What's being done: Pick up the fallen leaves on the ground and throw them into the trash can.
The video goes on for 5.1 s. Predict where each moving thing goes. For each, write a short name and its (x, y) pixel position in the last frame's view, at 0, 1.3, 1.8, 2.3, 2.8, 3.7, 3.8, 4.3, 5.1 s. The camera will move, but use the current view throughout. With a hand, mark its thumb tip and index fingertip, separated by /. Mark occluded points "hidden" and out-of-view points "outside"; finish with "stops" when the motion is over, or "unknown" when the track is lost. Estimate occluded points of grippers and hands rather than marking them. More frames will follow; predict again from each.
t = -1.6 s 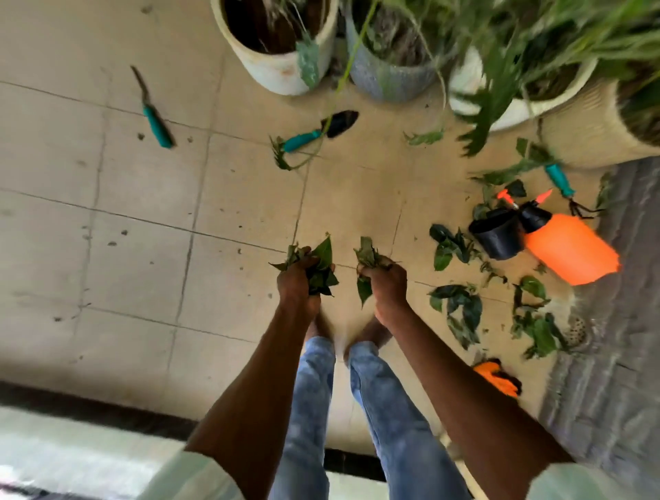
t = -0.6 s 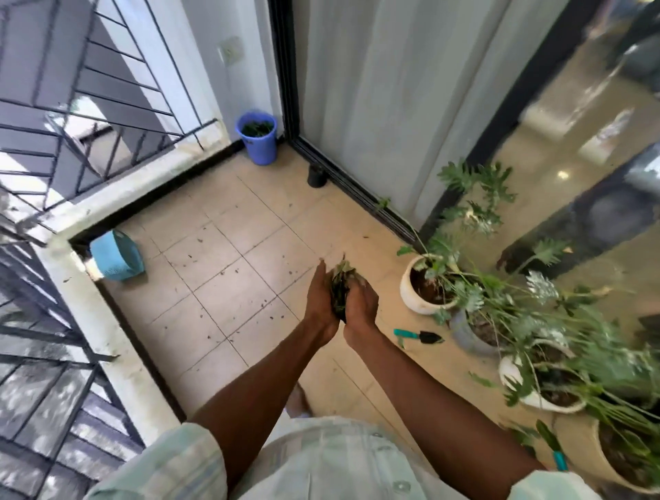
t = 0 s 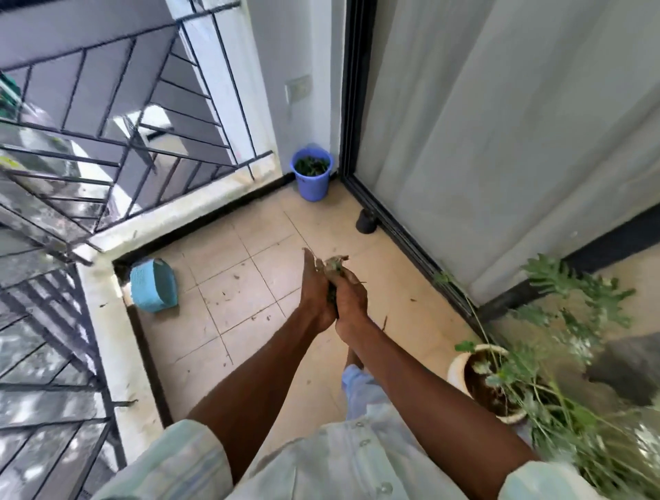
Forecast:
bunch of green leaves: (334, 274) (326, 137) (318, 168) (313, 178) stops
small leaf scrap: hidden (309, 222) (309, 222) (309, 222) (312, 226) (317, 233) (317, 237) (321, 211) hidden
left hand: (310, 249)/(347, 264) (290, 113)/(287, 118) (293, 155)/(293, 157) (287, 168)/(290, 169) (288, 198)/(289, 200) (300, 227)/(300, 229) (300, 228)/(301, 230) (298, 215)/(299, 217) (296, 137)/(295, 139)
right hand: (321, 274)/(322, 270) (312, 117)/(318, 125) (313, 160)/(318, 156) (305, 176)/(300, 172) (303, 193)/(300, 193) (320, 232)/(317, 233) (321, 235)/(317, 238) (320, 213)/(319, 210) (322, 139)/(318, 141)

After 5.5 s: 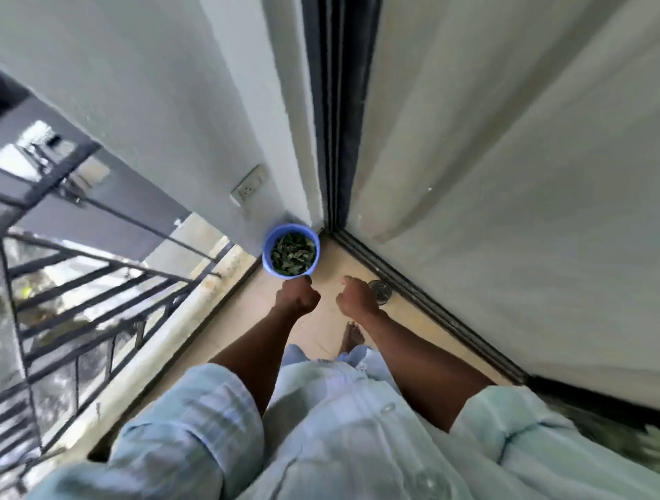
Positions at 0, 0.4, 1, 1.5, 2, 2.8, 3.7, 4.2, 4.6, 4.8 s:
left hand: (311, 294)/(308, 288) (347, 309)/(349, 296) (349, 469)/(366, 452) outside outside outside outside outside outside outside
right hand: (344, 296)/(344, 281) (375, 333)/(379, 322) outside outside outside outside outside outside outside outside

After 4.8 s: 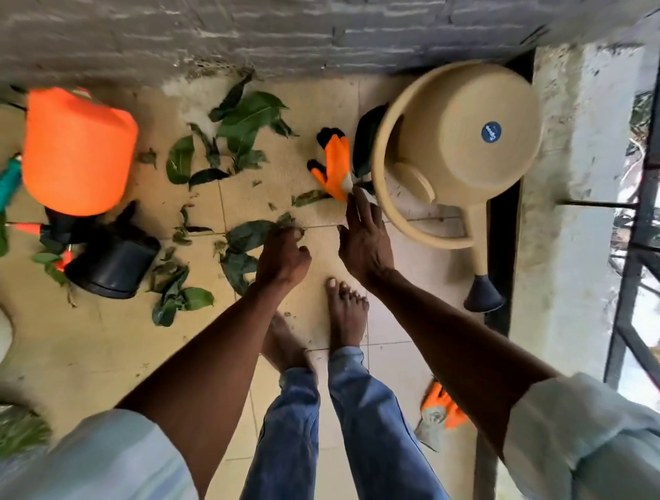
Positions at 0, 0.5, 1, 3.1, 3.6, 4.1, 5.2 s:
orange and grey gardening glove: (335, 165) (349, 273) stops
bunch of dark green leaves: (245, 247) (245, 247) (245, 247) hidden (255, 307) (251, 324) (262, 314)
left hand: (302, 245)/(298, 230) (304, 245)/(301, 231) (301, 216)/(302, 213) unknown
right hand: (343, 231)/(354, 195) (354, 240)/(356, 210) (348, 203)/(344, 205) unknown

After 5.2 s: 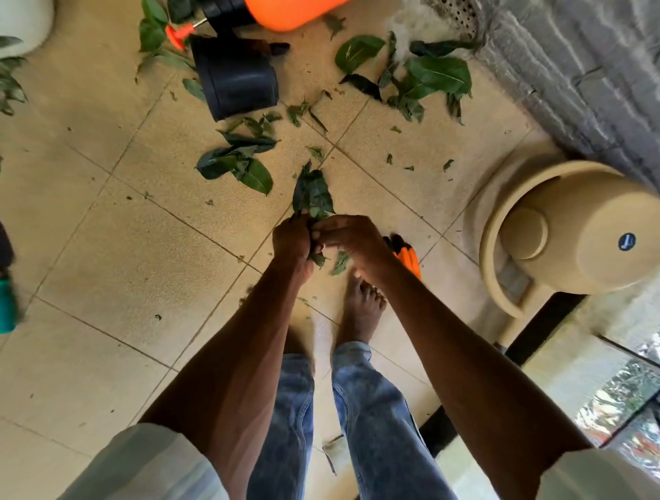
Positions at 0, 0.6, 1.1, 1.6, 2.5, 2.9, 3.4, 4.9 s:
bunch of dark green leaves: (313, 239) (278, 261) (272, 262) (265, 260) (235, 260) (210, 243) (200, 253) (218, 240)
left hand: (308, 217)/(320, 218) (273, 249)/(279, 248) (267, 250)/(272, 247) (259, 244)/(263, 244) (225, 252)/(231, 248) (199, 236)/(203, 232) (187, 246)/(194, 241) (209, 229)/(215, 226)
right hand: (320, 239)/(317, 232) (348, 260)/(339, 238) (309, 218)/(306, 214) (333, 219)/(331, 199) (272, 211)/(272, 196) (248, 196)/(243, 185) (221, 190)/(221, 185) (258, 144)/(249, 133)

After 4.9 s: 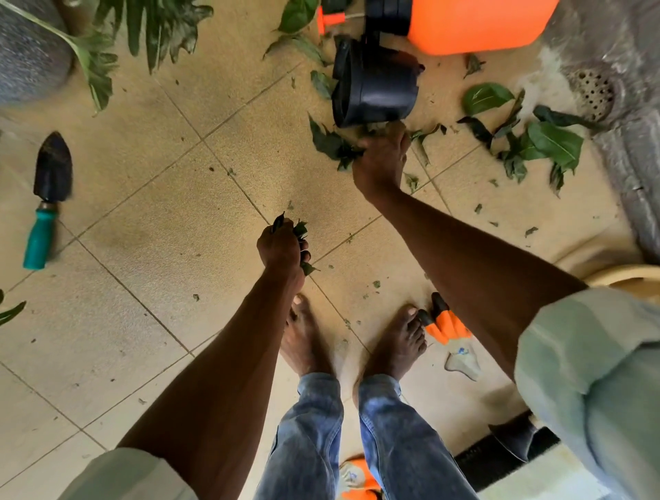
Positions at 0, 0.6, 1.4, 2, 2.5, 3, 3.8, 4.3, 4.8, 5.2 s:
bunch of dark green leaves: (296, 241) (315, 235) (329, 237) (351, 247) (310, 262) (336, 254) (404, 241) (463, 234) (498, 208) (498, 187)
left hand: (290, 226)/(299, 227) (310, 221)/(320, 224) (324, 223)/(331, 223) (347, 232)/(356, 235) (306, 251)/(312, 252) (332, 240)/(341, 243) (400, 217)/(406, 222) (486, 239)/(485, 220) (506, 216)/(512, 207) (503, 194)/(512, 185)
right hand: (364, 158)/(358, 143) (393, 190)/(397, 171) (381, 220)/(375, 207) (403, 230)/(402, 217) (374, 241)/(379, 227) (401, 220)/(409, 196) (436, 237)/(439, 227) (477, 245)/(491, 236) (529, 246)/(542, 218) (530, 225)/(522, 212)

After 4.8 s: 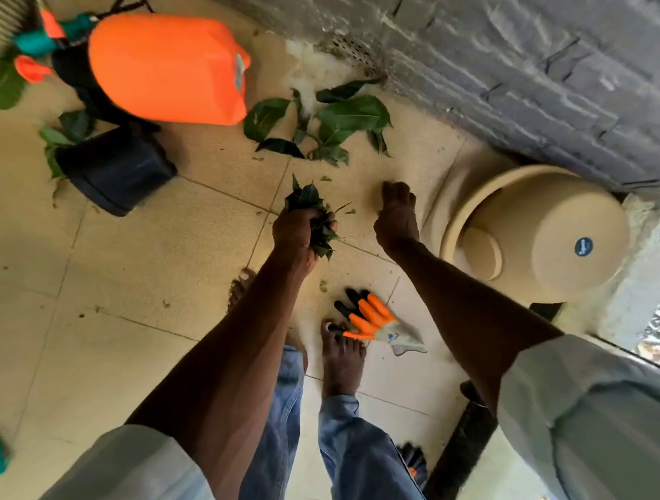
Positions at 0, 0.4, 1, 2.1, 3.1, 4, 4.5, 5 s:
bunch of dark green leaves: (312, 218) (299, 201) (301, 193) (289, 216) (259, 216) (238, 224) (244, 237) (250, 252)
bunch of broad green leaves: (333, 122) (333, 122) (341, 134) (327, 197) (315, 153) (268, 138) (309, 193) (383, 193)
left hand: (326, 218)/(323, 210) (309, 203)/(308, 194) (315, 192)/(310, 184) (302, 215)/(298, 208) (269, 215)/(264, 207) (251, 221)/(244, 214) (256, 234)/(248, 228) (257, 249)/(253, 241)
right hand: (390, 215)/(388, 183) (375, 199)/(364, 189) (372, 134)/(356, 127) (345, 198)/(337, 186) (325, 158)/(312, 151) (272, 144)/(266, 131) (318, 184)/(308, 165) (369, 208)/(376, 195)

